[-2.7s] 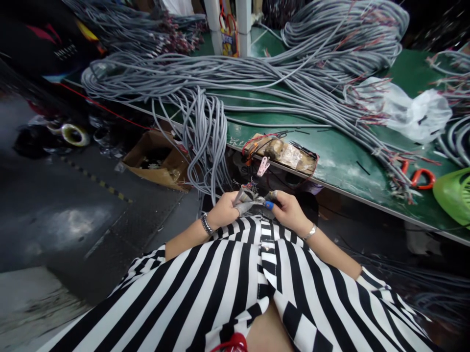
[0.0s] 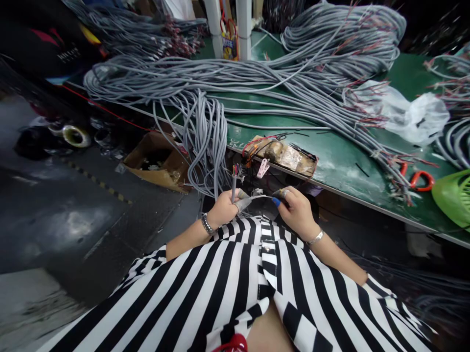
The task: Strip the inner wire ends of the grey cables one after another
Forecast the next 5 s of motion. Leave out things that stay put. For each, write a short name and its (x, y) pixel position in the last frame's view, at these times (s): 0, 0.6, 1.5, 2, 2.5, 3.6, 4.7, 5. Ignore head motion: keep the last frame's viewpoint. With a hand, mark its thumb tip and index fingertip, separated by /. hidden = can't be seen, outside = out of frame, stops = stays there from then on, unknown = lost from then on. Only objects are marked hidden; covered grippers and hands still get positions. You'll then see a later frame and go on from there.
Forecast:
grey cable with exposed inner wires: (244, 200) (245, 201) (242, 202) (240, 207) (236, 200) (242, 213) (240, 181) (241, 181)
left hand: (255, 203)/(247, 204) (254, 206)/(250, 208) (252, 206)/(246, 207) (248, 206)/(247, 206) (243, 197)/(241, 198) (252, 219)/(253, 215) (252, 179)/(250, 179) (254, 181)/(251, 181)
right hand: (276, 200)/(276, 201) (269, 201)/(271, 204) (275, 204)/(277, 205) (253, 202)/(258, 210) (256, 198)/(257, 183) (260, 208)/(266, 216) (269, 161)/(265, 175) (268, 158)/(264, 173)

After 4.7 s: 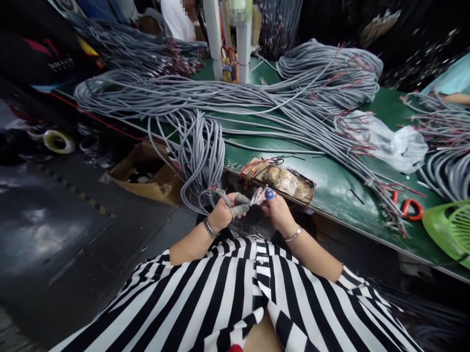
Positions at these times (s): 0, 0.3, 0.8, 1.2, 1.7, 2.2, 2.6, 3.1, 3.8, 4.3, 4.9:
grey cable with exposed inner wires: (238, 207) (239, 208) (240, 213) (236, 226) (237, 212) (241, 210) (241, 211) (237, 228) (247, 232) (239, 228) (238, 227)
left hand: (251, 207)/(248, 204) (253, 209)/(249, 207) (254, 214)/(251, 214) (246, 231)/(244, 227) (250, 213)/(247, 211) (253, 213)/(251, 211) (252, 213)/(249, 211) (246, 230)/(244, 227) (253, 231)/(250, 233) (254, 232)/(251, 231) (251, 230)/(245, 235)
right hand: (268, 189)/(264, 201) (267, 185)/(262, 199) (271, 188)/(262, 200) (275, 191)/(263, 207) (265, 189)/(264, 200) (267, 186)/(262, 198) (269, 186)/(261, 198) (266, 204)/(260, 212) (263, 225)/(264, 223) (274, 235)/(285, 226) (272, 227)/(279, 224)

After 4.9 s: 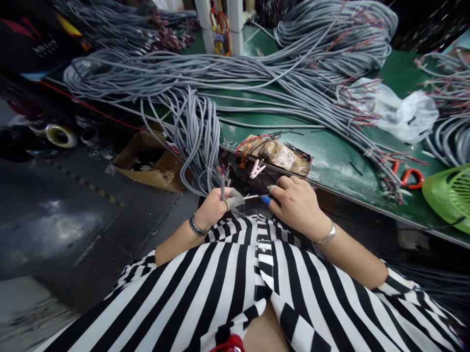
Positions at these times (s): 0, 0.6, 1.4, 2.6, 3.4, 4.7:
left hand: (246, 200)/(241, 206) (243, 200)/(237, 206) (247, 201)/(240, 206) (242, 193)/(243, 197) (241, 195)/(240, 201) (244, 190)/(241, 199)
right hand: (267, 198)/(274, 196) (263, 198)/(272, 198) (261, 197)/(268, 206) (265, 194)/(270, 197) (261, 201)/(263, 205) (252, 196)/(256, 202)

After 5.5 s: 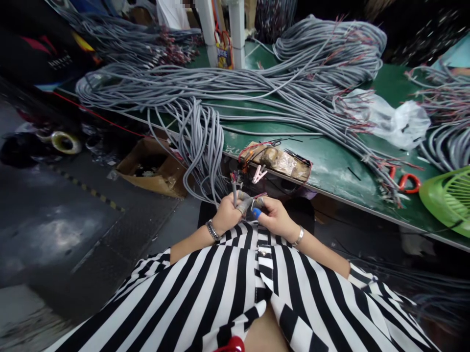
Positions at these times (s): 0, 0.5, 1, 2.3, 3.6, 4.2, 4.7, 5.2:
grey cable with exposed inner wires: (241, 201) (228, 195) (218, 196) (227, 200) (227, 198) (238, 204) (236, 208) (232, 204)
small black thread snips: (299, 158) (303, 157) (303, 158) (257, 196) (258, 203) (260, 197) stops
left hand: (254, 200)/(249, 201) (240, 191)/(239, 199) (230, 188)/(226, 197) (241, 198)/(234, 202) (241, 192)/(235, 201) (256, 204)/(248, 204) (250, 205)/(250, 210) (245, 198)/(244, 204)
right hand: (254, 210)/(257, 214) (293, 168)/(298, 169) (304, 166)/(303, 168) (261, 199)/(268, 202) (259, 209)/(268, 212) (257, 197)/(262, 196) (253, 199)/(260, 201) (263, 201)/(268, 203)

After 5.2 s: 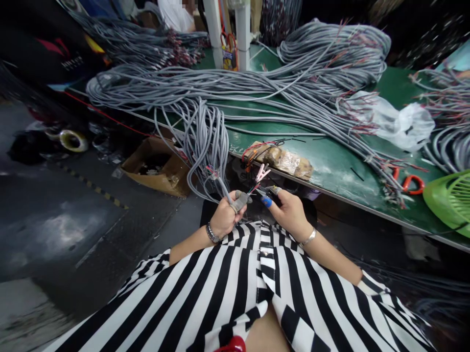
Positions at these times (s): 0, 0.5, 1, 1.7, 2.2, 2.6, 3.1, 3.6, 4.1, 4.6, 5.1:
grey cable with exposed inner wires: (235, 201) (237, 203) (240, 204) (242, 203) (243, 201) (247, 199) (246, 200) (250, 201) (247, 196) (237, 193) (246, 212)
small black thread snips: (265, 195) (260, 201) (260, 202) (260, 199) (328, 160) (331, 168) stops
left hand: (248, 196)/(247, 202) (251, 198)/(246, 205) (254, 202)/(249, 206) (257, 202)/(245, 207) (255, 195)/(254, 199) (256, 201)/(255, 205) (250, 199)/(250, 206) (257, 203)/(254, 203) (247, 194)/(248, 202) (239, 191)/(239, 196) (248, 212)/(247, 221)
right hand: (265, 198)/(271, 202) (263, 204)/(265, 204) (263, 206)/(268, 207) (263, 204)/(267, 209) (321, 163)/(331, 161) (260, 196)/(265, 188) (252, 197)/(257, 193) (258, 195)/(259, 192) (258, 196)/(257, 197) (250, 196)/(252, 177) (257, 211)/(262, 217)

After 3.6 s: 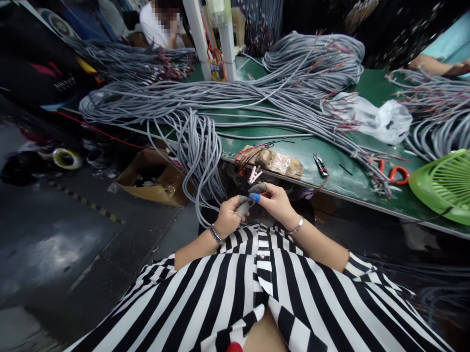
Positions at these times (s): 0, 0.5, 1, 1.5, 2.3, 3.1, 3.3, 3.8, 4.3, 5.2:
grey cable with exposed inner wires: (245, 203) (241, 199) (230, 196) (240, 214) (245, 211) (242, 209) (238, 202) (242, 197) (237, 187) (244, 187)
left hand: (252, 205)/(249, 206) (241, 196)/(243, 205) (232, 194)/(233, 199) (242, 214)/(243, 223) (254, 218)/(251, 217) (249, 216)/(249, 214) (243, 206)/(246, 203) (246, 201)/(250, 197) (242, 187)/(244, 182) (249, 190)/(251, 187)
right hand: (251, 197)/(252, 194) (250, 197)/(250, 199) (243, 198)/(244, 179) (250, 212)/(256, 218) (253, 209)/(263, 213) (254, 200)/(261, 196) (263, 180)/(267, 184) (254, 196)/(256, 201) (264, 170)/(262, 183) (262, 161)/(256, 178)

